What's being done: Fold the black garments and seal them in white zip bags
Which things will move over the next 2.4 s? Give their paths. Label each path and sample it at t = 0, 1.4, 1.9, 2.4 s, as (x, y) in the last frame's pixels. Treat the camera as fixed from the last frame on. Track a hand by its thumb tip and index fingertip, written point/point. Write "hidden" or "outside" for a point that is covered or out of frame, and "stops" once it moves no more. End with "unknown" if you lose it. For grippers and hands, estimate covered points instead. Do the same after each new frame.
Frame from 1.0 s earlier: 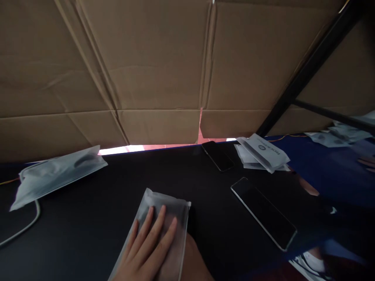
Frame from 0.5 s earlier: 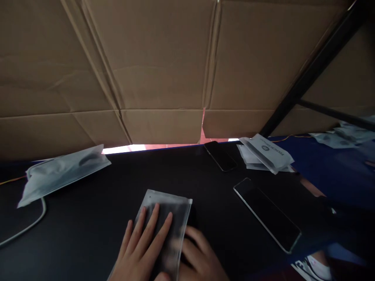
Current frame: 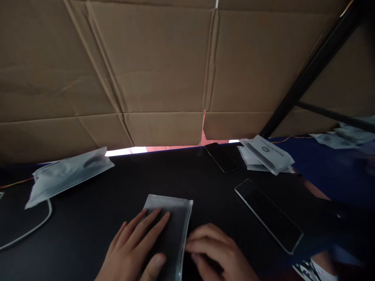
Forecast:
frosted white zip bag: (165, 239) (153, 235) (113, 237) (59, 240)
black garment: (166, 244) (155, 241) (113, 243) (61, 245)
left hand: (153, 251)/(166, 218) (172, 234)/(162, 196) unknown

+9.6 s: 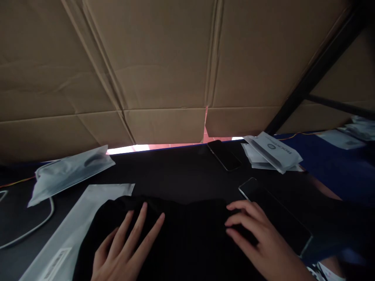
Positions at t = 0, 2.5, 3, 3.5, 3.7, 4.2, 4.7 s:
black garment: (173, 240) (163, 231) (162, 227) (189, 225) (195, 225) (186, 228) hidden
right hand: (232, 222)/(227, 221) (219, 223)/(210, 219) (226, 231)/(215, 225) (226, 232)/(213, 225) (226, 231)/(213, 225) (230, 230)/(220, 211) (233, 228)/(222, 211)

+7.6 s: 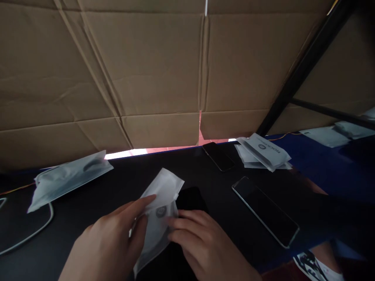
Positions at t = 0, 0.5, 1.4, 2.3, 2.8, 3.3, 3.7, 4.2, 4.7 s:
frosted white zip bag: (155, 219) (151, 218) (150, 214) (152, 220) (159, 233) (179, 228) (171, 230) (173, 230) (167, 231)
black garment: (183, 230) (182, 231) (181, 228) (171, 236) (171, 239) (187, 238) (185, 236) (179, 234) (168, 235)
left hand: (138, 212)/(150, 201) (146, 207)/(149, 203) (166, 211)/(172, 203) (161, 238)/(171, 207) (153, 238)/(163, 208) (178, 277)/(172, 215) (175, 272)/(176, 218) outside/(179, 221) outside/(184, 223)
right hand: (180, 241)/(169, 241) (190, 246)/(178, 232) (158, 263)/(154, 250) (157, 258)/(155, 244) (161, 261)/(159, 259) (184, 247)/(174, 242) (202, 256)/(193, 235) (184, 238)/(173, 240) (191, 256)/(166, 261)

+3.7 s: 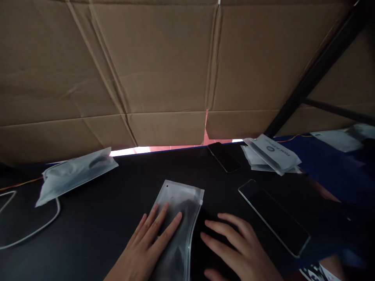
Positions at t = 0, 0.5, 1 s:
black garment: (192, 242) (186, 241) (173, 239)
left hand: (179, 275)/(180, 220) outside/(184, 223) outside/(189, 225)
right hand: (207, 260)/(198, 238) (189, 241)/(177, 243) (196, 259)/(171, 263)

